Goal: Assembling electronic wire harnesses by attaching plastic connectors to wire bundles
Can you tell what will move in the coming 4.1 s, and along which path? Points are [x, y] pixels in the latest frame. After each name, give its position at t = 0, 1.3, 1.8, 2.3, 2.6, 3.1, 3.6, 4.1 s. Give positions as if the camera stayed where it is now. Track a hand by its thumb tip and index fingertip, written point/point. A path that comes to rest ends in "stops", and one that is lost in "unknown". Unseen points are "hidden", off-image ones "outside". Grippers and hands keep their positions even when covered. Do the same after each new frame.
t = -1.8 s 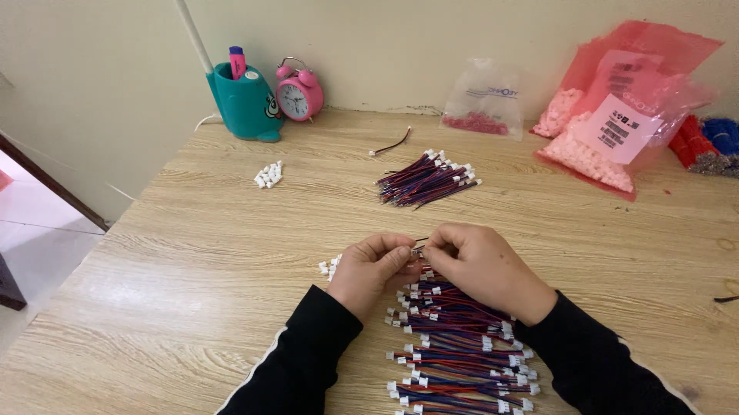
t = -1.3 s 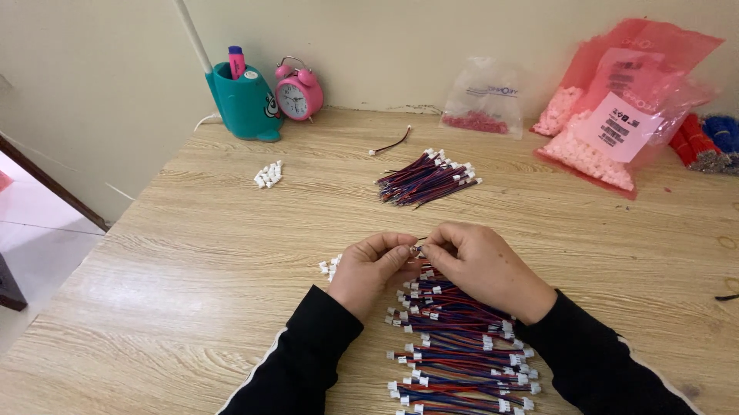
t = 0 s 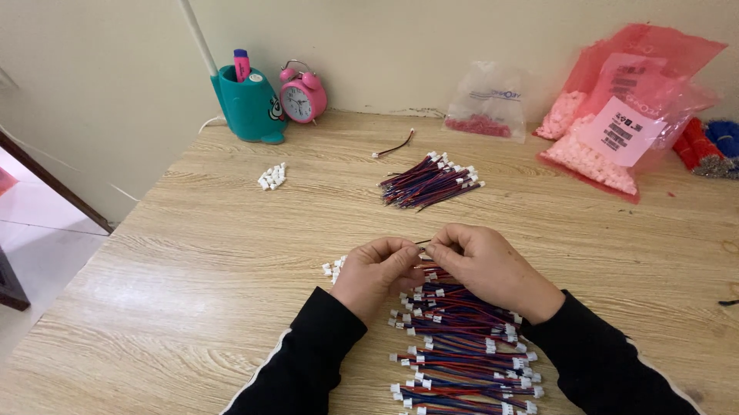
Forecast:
red, blue and black wire bundle: [425, 248] [423, 248] [424, 248] [422, 250] [421, 249] [433, 237] stops
left hand: [415, 249]/[417, 251] [404, 243]/[412, 242] [406, 246]/[409, 236] [409, 248]/[408, 233] [411, 247]/[408, 236] [422, 224]/[424, 229] [423, 229]/[424, 238] [426, 231]/[427, 239]
right hand: [431, 247]/[433, 257] [426, 252]/[428, 258] [425, 254]/[429, 262] [424, 251]/[429, 260] [424, 250]/[427, 259] [436, 229]/[436, 235] [437, 238]/[442, 247] [436, 239]/[434, 245]

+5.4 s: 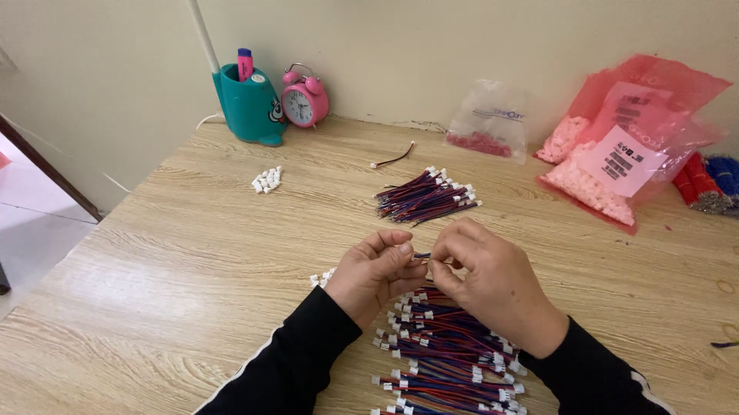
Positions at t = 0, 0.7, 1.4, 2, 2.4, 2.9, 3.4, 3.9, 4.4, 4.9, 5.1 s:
red, blue and black wire bundle: [426, 257] [429, 259] [417, 253] [422, 256] [422, 256] [420, 254] [432, 260] [434, 269] [436, 279] stops
small white plastic connector: [412, 254] [415, 257] [405, 249] [411, 254] [413, 253] hidden hidden hidden [412, 273] stops
red, blue and black wire bundle: hidden hidden hidden hidden hidden hidden hidden [444, 256] [439, 248] [424, 261] [429, 254]
left hand: [408, 249]/[406, 239] [410, 249]/[410, 241] [400, 245]/[399, 235] [407, 250]/[406, 238] [409, 246]/[408, 238] [409, 245]/[407, 238] [418, 282]/[418, 279] [445, 255]/[440, 226] [412, 252]/[415, 249] [420, 263]/[419, 263] [422, 255]/[422, 242]
right hand: [434, 260]/[439, 264] [431, 255]/[433, 260] [417, 281]/[413, 280] [427, 258]/[434, 262] [425, 258]/[426, 262] [423, 257]/[423, 261] [464, 254]/[458, 239] [446, 252]/[457, 260] [466, 239]/[479, 254] [426, 263]/[428, 266] [437, 252]/[434, 260]

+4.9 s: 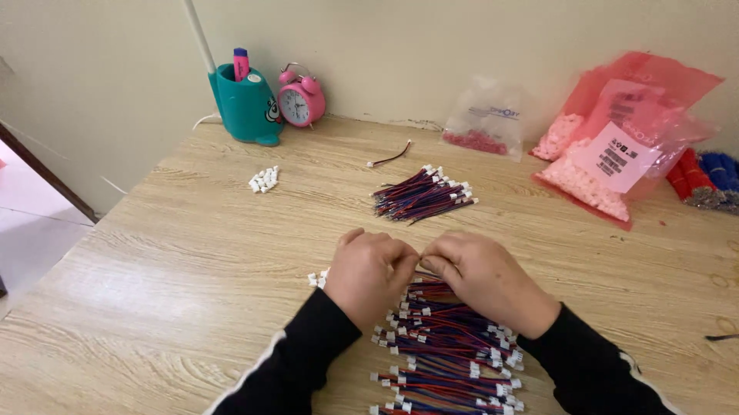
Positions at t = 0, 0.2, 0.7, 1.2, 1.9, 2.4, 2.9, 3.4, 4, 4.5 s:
red, blue and black wire bundle: [420, 257] [425, 250] [425, 248] [424, 243] [436, 249] [432, 250] [432, 250] [431, 251] [434, 253] [437, 252]
left hand: [417, 259]/[415, 259] [419, 252]/[418, 239] [411, 246]/[413, 244] [408, 242]/[411, 245] [339, 266]/[334, 249] [357, 260]/[352, 261] [337, 256]/[335, 240] [376, 270]/[373, 250] [410, 262]/[406, 254] [421, 255]/[421, 234]
right hand: [423, 259]/[424, 262] [433, 248]/[430, 256] [435, 246]/[431, 256] [435, 241]/[431, 234] [438, 248]/[440, 256] [438, 249]/[434, 251] [438, 247]/[433, 251] [438, 251]/[432, 253] [440, 256]/[436, 257] [442, 257]/[437, 261]

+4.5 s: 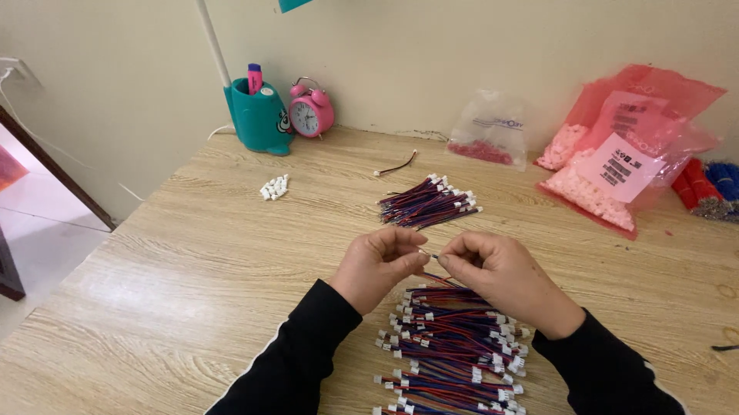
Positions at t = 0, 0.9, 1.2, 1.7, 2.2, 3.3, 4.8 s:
left hand: [425, 261]/[425, 240] [433, 263]/[431, 262] [429, 260]/[431, 259] [422, 257]/[425, 245] [426, 264]/[432, 254] [425, 267]/[422, 242] [419, 263]/[419, 242]
right hand: [445, 263]/[440, 266] [446, 263]/[445, 264] [446, 260]/[441, 265] [449, 261]/[450, 265] [448, 264]/[449, 270] [439, 266]/[438, 268] [441, 261]/[454, 270]

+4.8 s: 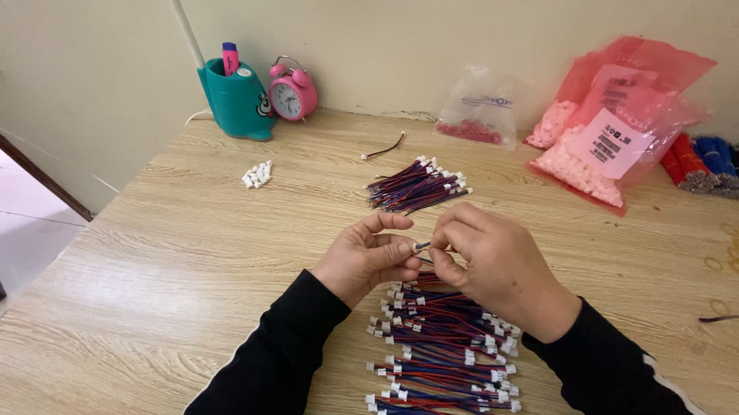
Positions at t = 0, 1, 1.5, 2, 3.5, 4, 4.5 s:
red, blue and black wire bundle: [425, 249] [424, 251] [423, 250] [422, 245] [418, 246] [452, 258] [443, 256]
left hand: [409, 248]/[409, 227] [408, 249]/[407, 226] [407, 248]/[408, 228] [406, 241]/[406, 224] [409, 240]/[407, 226] [419, 265]/[426, 258] [408, 265]/[417, 256]
right hand: [432, 246]/[445, 254] [432, 246]/[445, 257] [430, 248]/[444, 256] [431, 247]/[435, 251] [420, 242]/[423, 245] unknown

